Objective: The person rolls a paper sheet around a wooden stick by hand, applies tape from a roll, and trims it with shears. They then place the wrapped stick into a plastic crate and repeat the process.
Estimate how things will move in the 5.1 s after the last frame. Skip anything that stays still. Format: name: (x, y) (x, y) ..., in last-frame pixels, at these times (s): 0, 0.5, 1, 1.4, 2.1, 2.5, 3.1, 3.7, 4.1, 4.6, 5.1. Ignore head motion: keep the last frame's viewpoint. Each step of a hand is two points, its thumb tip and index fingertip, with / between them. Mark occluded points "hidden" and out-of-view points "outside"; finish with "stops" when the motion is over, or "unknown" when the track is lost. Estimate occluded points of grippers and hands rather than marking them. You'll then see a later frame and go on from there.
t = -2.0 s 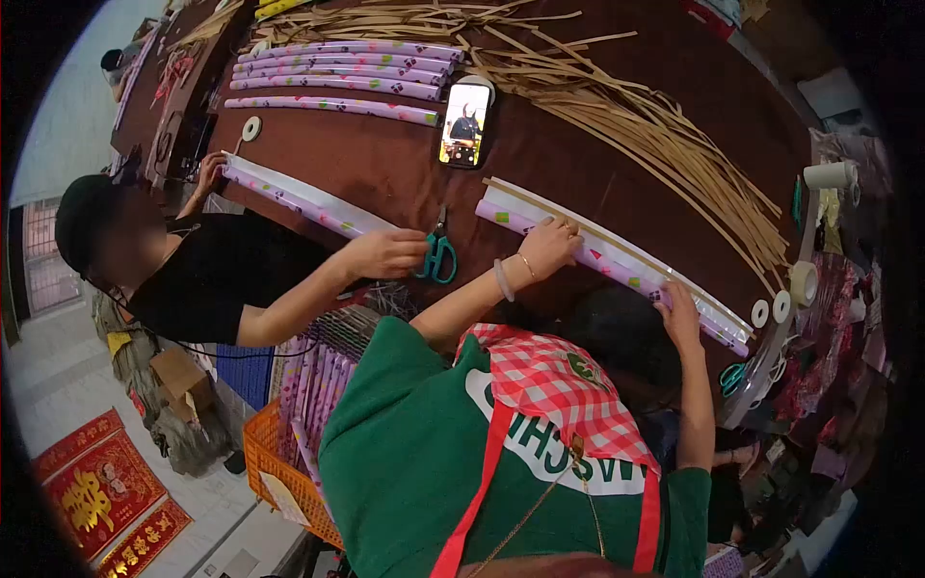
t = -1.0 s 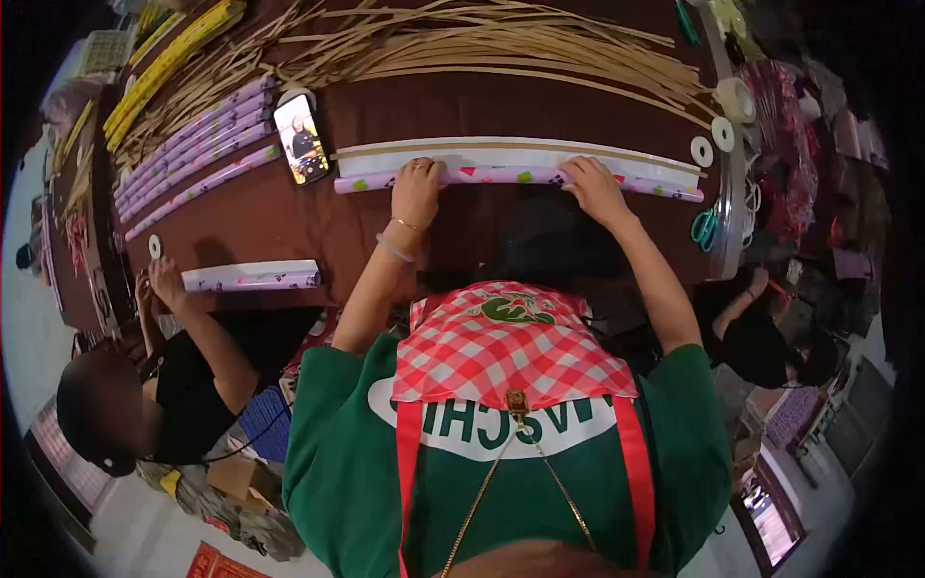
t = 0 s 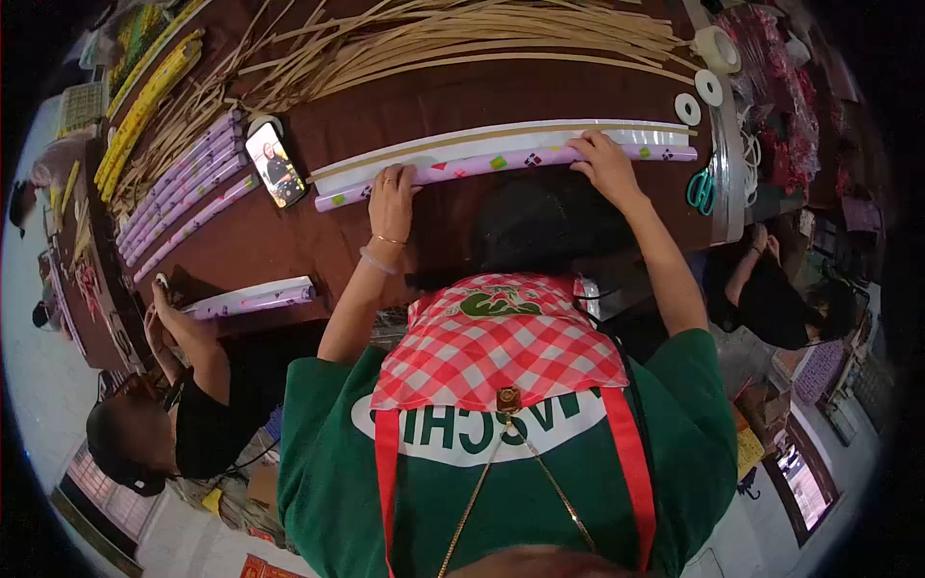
purple patterned paper roll with stick: (502, 156) (505, 161) (515, 161) (530, 163) (533, 158) (525, 159) (517, 157) (530, 152) (555, 145) (556, 142) (557, 118)
left hand: (415, 186)/(411, 166) (426, 190)/(417, 173) (427, 190)/(418, 169) (425, 194)/(425, 171) (423, 186)/(420, 166) (425, 186)/(422, 165) (424, 184)/(423, 162) (472, 181)/(473, 154) (483, 175)/(489, 146) (509, 191)/(508, 174) (508, 174)/(509, 128)
right hand: (578, 167)/(574, 145) (594, 166)/(594, 145) (608, 169)/(607, 148) (613, 174)/(612, 154) (619, 170)/(618, 147) (619, 167)/(617, 147) (600, 161)/(598, 142) (595, 161)/(595, 140) (614, 147)/(612, 128) (568, 137)/(610, 92) (523, 120)/(623, 92)

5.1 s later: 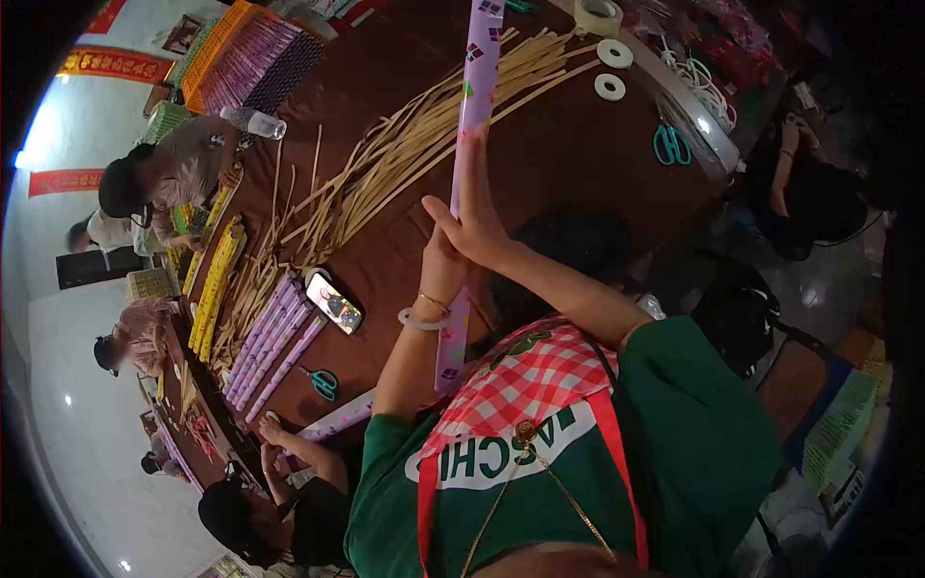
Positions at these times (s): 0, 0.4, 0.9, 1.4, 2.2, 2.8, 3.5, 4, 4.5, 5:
purple patterned paper roll with stick: (465, 181) (464, 158) (452, 146) (442, 140) (446, 152) (440, 168) (447, 187) (467, 210) (443, 184) (455, 189)
left hand: (471, 238)/(456, 205) (472, 223)/(460, 203) (465, 222)/(466, 216) (462, 227)/(450, 218) (459, 232)/(444, 226) (453, 238)/(460, 235) (463, 252)/(445, 247) (479, 254)/(459, 245) (455, 278)/(459, 269) (467, 281)/(454, 277)
right hand: (427, 200)/(470, 136) (431, 171)/(488, 127) (423, 158)/(431, 105) (419, 134)/(449, 97) (416, 119)/(427, 96) (446, 116)/(422, 122) (425, 103)/(457, 59) (441, 109)/(455, 79) (455, 107)/(478, 64) (437, 84)/(476, 51)

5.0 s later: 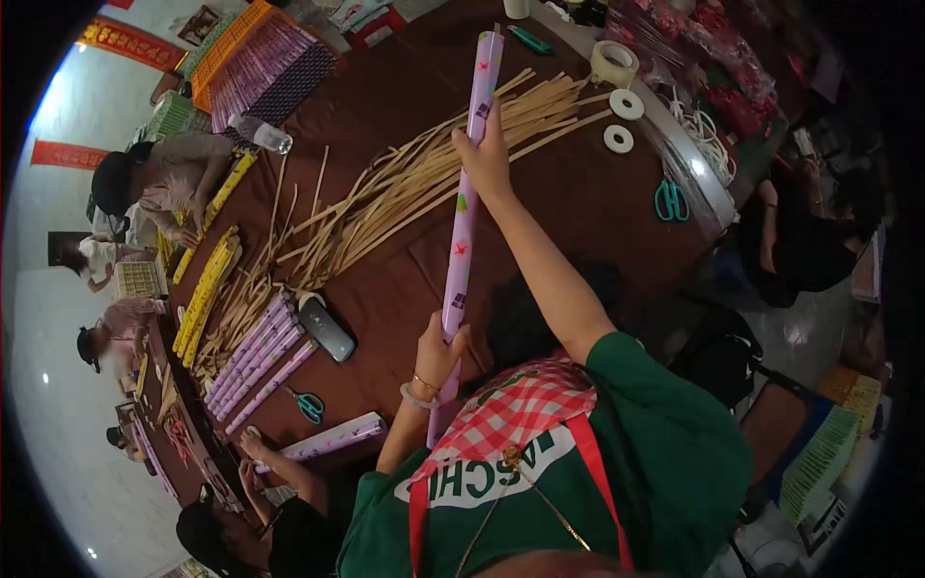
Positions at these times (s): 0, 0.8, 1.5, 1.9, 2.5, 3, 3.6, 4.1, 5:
purple patterned paper roll with stick: (462, 238) (452, 227) (463, 220) (468, 228) (482, 244) (480, 243) (424, 278) (434, 312) (402, 340)
left hand: (466, 327)/(453, 322) (453, 349)/(457, 337) (456, 355)/(455, 336) (450, 363)/(451, 343) (447, 399)/(449, 387) (445, 397)/(452, 392) (416, 366)/(427, 360) (417, 379)/(432, 377) (376, 312)/(375, 302)
right hand: (456, 129)/(498, 98) (464, 130)/(441, 129) (491, 85)/(468, 99) (495, 72)/(476, 83) (544, 56)/(518, 76) (532, 63)/(506, 78) (463, 270)/(466, 258) (456, 237)/(434, 265) (442, 312)/(412, 321)

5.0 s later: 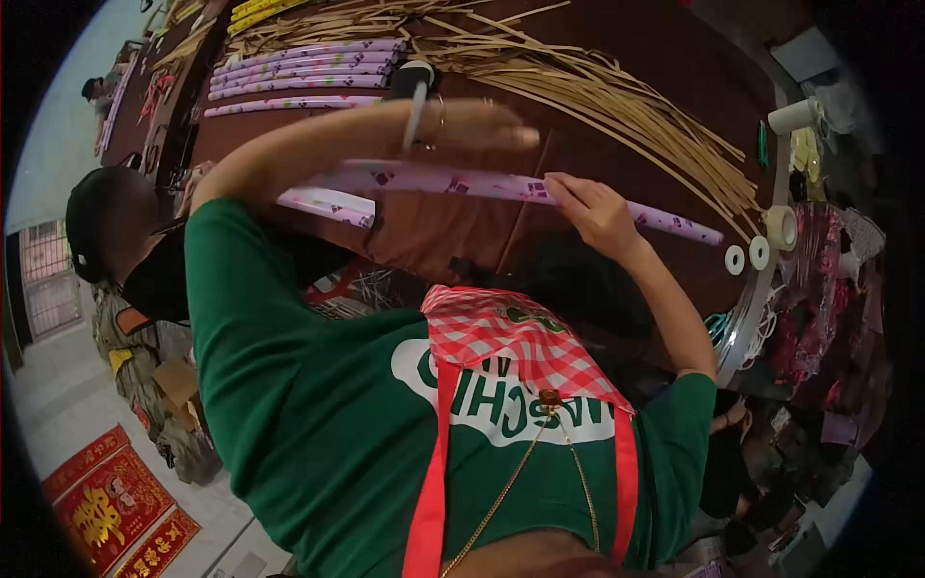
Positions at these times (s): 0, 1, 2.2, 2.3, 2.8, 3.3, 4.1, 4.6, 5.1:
purple patterned paper roll with stick: (513, 188) (508, 147) (477, 189) (479, 190) (480, 191) (493, 191) (502, 194) (525, 201) (522, 204)
left hand: (529, 146)/(516, 136) (498, 152)/(492, 118) (501, 215)/(487, 175) (501, 213)/(487, 175) (479, 207)/(478, 176) (472, 200)/(469, 171) (463, 193)/(461, 171) (460, 187)/(460, 165) (458, 186)/(463, 163)
right hand: (567, 208)/(547, 187) (556, 196)/(558, 153) (520, 220)/(488, 188) (519, 219)/(488, 191) (528, 232)/(527, 148) (550, 232)/(561, 184) (563, 244)/(550, 237) (571, 250)/(585, 213) (642, 272)/(669, 252)

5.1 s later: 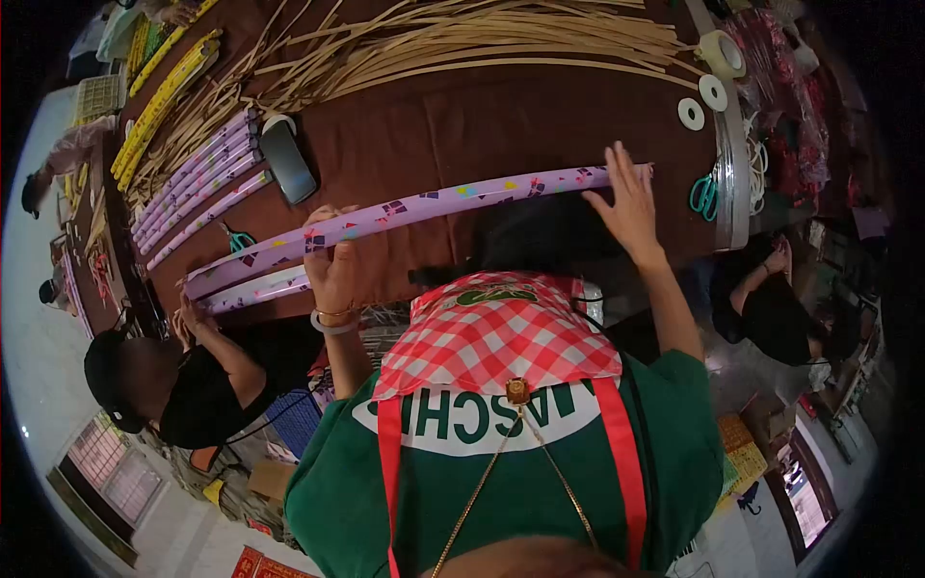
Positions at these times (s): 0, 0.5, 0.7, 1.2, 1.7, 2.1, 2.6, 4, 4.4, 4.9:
purple patterned paper roll with stick: (419, 207) (428, 205) (429, 201) (441, 196) (424, 186) (424, 180) (408, 201) (420, 207) (369, 234) (360, 236)
black cap: (549, 236) (549, 236) (549, 236) (549, 236) (525, 232) (458, 185) (473, 189) (459, 189) stops
left hand: (346, 237)/(336, 213) (339, 240)/(329, 215) (338, 238)/(331, 213) (343, 234)/(328, 212) (332, 218)/(323, 193) (349, 210)/(334, 184) (364, 224)/(348, 204) (367, 235)/(352, 214) (377, 248)/(357, 220) (376, 247)/(370, 222)
right hand: (591, 188)/(609, 152) (524, 202)/(525, 186) (520, 198)/(524, 185) (552, 192)/(557, 174) (543, 231)/(525, 196) (475, 192)/(457, 162) (498, 246)/(493, 228) (563, 193)/(545, 162) (371, 260)/(314, 214) (358, 253)/(305, 248)

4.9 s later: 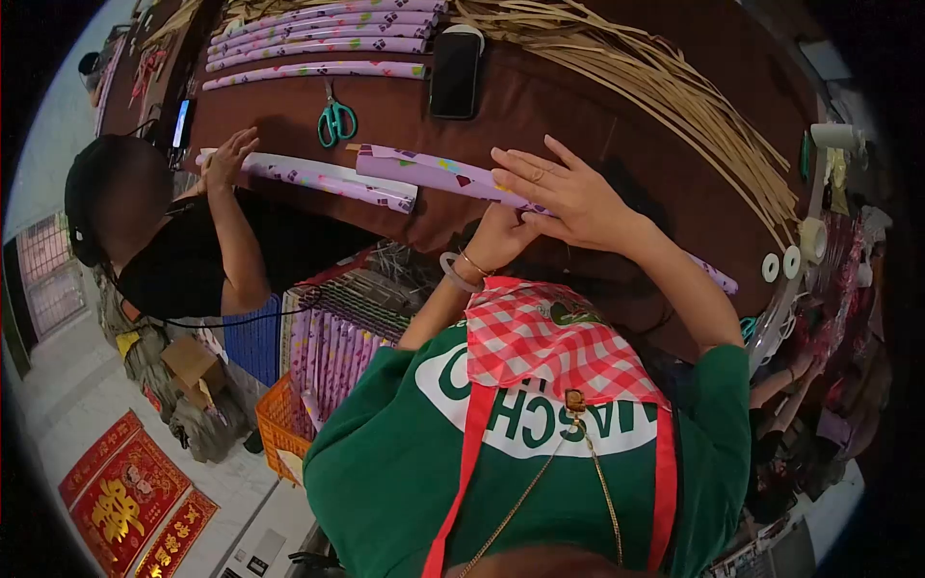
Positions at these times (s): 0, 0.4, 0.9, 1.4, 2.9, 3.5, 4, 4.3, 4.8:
purple patterned paper roll with stick: (542, 202) (547, 208) (542, 209) (532, 208) (522, 226) (512, 232) (531, 235) (550, 228) (554, 237)
left hand: (539, 220)/(545, 194) (546, 227)/(552, 196) (548, 232)/(555, 209) (554, 231)/(552, 193) (418, 209)/(412, 179) (422, 220)/(412, 182) (425, 210)/(413, 179) (423, 199)/(399, 160) (417, 200)/(380, 168)
right hand: (534, 217)/(498, 175) (535, 222)/(498, 190) (516, 227)/(478, 170) (499, 216)/(453, 176) (456, 226)/(402, 180) (447, 239)/(384, 195) (463, 249)/(399, 224) (554, 239)/(544, 191) (465, 196)/(466, 213)

